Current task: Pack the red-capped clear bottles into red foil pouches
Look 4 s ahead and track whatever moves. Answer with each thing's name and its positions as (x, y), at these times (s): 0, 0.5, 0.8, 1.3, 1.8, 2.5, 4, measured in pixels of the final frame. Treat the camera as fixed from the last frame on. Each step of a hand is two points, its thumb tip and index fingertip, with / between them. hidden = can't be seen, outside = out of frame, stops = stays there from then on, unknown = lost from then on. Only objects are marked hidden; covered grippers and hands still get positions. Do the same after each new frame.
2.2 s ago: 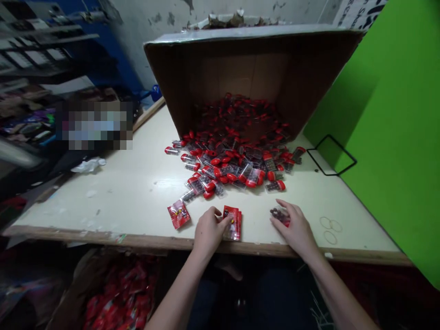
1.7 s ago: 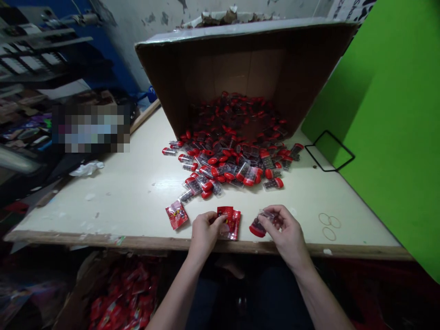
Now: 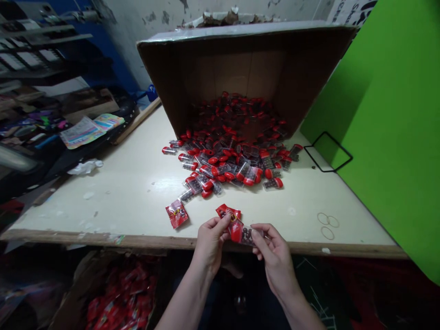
red foil pouch: (230, 223) (224, 222) (224, 220) (222, 221) (219, 220) (218, 223) (222, 225)
left hand: (230, 215)/(229, 223) (233, 225)/(233, 225) (235, 225)/(237, 228) (237, 229)/(240, 229) (234, 227)/(235, 228) (234, 226)/(242, 229) (237, 232)/(239, 243)
right hand: (253, 233)/(252, 229) (255, 232)/(255, 227) (249, 237)/(252, 231) (246, 238)/(249, 235) (242, 244)/(245, 236) (242, 240)/(243, 239) (238, 242)/(243, 240)

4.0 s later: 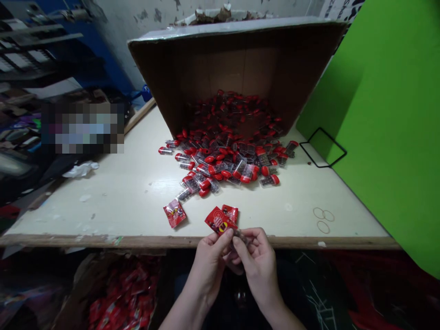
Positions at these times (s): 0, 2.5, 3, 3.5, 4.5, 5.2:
red-capped clear bottle: hidden (264, 205) (267, 203) (274, 211) (235, 230) (239, 237)
red foil pouch: (230, 214) (230, 214) (229, 219) (221, 211) stops
right hand: (235, 239)/(240, 237) (259, 215)/(255, 202) (266, 222)/(261, 204) (279, 209)/(280, 205) (245, 237)/(242, 230) (250, 242)/(247, 236)

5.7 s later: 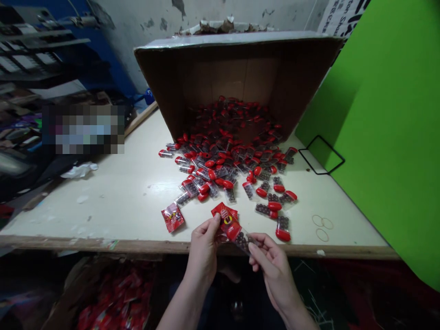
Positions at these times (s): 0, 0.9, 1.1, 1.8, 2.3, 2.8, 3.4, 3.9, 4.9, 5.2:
red-capped clear bottle: (240, 238) (236, 241) (235, 242) (233, 242) (232, 243) (234, 249) hidden hidden hidden hidden
red foil pouch: (226, 221) (220, 222) (222, 223) (220, 224) (222, 230) (226, 237) (166, 268) hidden hidden hidden
red-capped clear bottle: (283, 229) (283, 229) (283, 229) (283, 229) (283, 229) (283, 229) (283, 229) (280, 227) (237, 226) (248, 227)
red foil pouch: (232, 218) (232, 218) (232, 218) (232, 218) (232, 218) (232, 218) (232, 218) (232, 218) (224, 226) (219, 228)
left hand: (221, 215)/(228, 218) (229, 228)/(225, 221) (230, 229)/(225, 224) (230, 232)/(233, 234) (229, 232)/(232, 240) (233, 239)/(241, 244) (177, 272)/(179, 269) (172, 274)/(160, 294) (216, 224)/(220, 221) (218, 221)/(216, 228)
right hand: (250, 244)/(247, 238) (244, 248)/(243, 240) (243, 248)/(242, 243) (239, 247)/(236, 245) (235, 250)/(239, 243) (239, 252)/(244, 238) (276, 236)/(274, 231) (290, 226)/(272, 220) (234, 230)/(235, 232) (244, 231)/(243, 231)

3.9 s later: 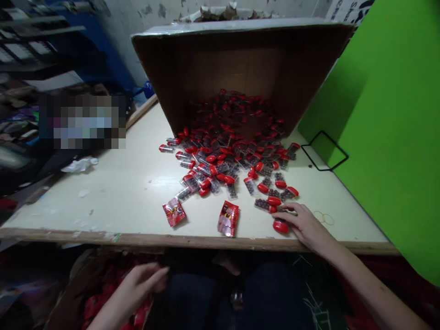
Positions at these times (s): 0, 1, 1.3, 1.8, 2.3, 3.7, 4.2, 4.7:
red-capped clear bottle: (281, 223) (238, 221) (250, 223) (241, 248) (242, 245) (241, 249) (241, 250) (238, 252)
red foil pouch: (228, 218) (225, 221) (221, 222) (225, 220) (229, 218) (229, 229) stops
left hand: (174, 267)/(163, 286) (218, 219)/(222, 216) (220, 216)/(218, 223) (227, 213)/(225, 218) (234, 220)/(234, 224) (239, 240)/(245, 240) (240, 239)/(247, 234) (243, 245)/(244, 243)
right hand: (291, 221)/(273, 216) (235, 225)/(236, 227) (245, 226)/(244, 226) (237, 251)/(237, 241) (237, 249)/(235, 240) (237, 253)/(233, 252) (234, 256)/(231, 257) (233, 257)/(235, 262)

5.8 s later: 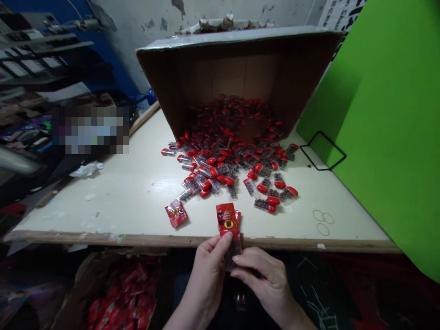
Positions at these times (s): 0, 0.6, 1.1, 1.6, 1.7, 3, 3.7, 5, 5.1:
red foil pouch: (228, 222) (227, 225) (225, 227) (224, 227) (225, 228) (225, 235) (227, 239) hidden hidden
left hand: (232, 232)/(240, 236) (237, 234)/(243, 239) (234, 237)/(236, 243) (233, 236)/(236, 244) (233, 236)/(237, 241) (234, 242)/(242, 251) (232, 242)/(241, 251) unknown
right hand: (236, 273)/(233, 263) (238, 255)/(238, 259) (235, 254)/(236, 257) (234, 253)/(234, 261) (234, 254)/(235, 260) (231, 254)/(232, 262) (236, 264)/(241, 243) (286, 200)/(272, 193) (283, 199)/(269, 192)

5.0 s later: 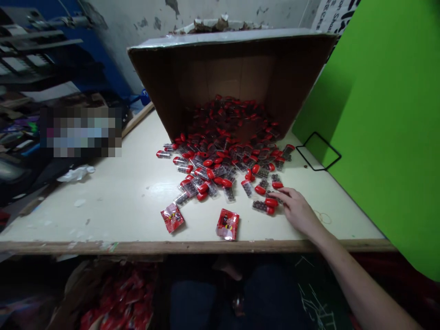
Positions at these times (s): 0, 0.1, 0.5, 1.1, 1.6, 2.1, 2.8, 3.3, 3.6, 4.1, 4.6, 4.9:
red-capped clear bottle: (272, 199) (271, 200) (274, 207) (248, 216) (247, 233) (236, 239) (234, 240) (234, 236) (237, 237) (238, 239) (234, 241) (234, 241)
red foil pouch: (228, 225) (228, 225) (223, 225) (209, 222) (202, 220) (208, 219) (212, 218) (218, 219) (223, 218) (232, 220) (224, 217) (225, 219)
right hand: (285, 202)/(270, 195) (281, 201)/(267, 194) (272, 209)/(267, 200) (245, 217)/(246, 211) (247, 233)/(244, 222) (235, 241)/(236, 233) (234, 241)/(235, 233) (236, 239)/(235, 230) (238, 239)/(237, 230) (238, 240)/(235, 232) (236, 244)/(233, 241) (237, 249)/(236, 253)

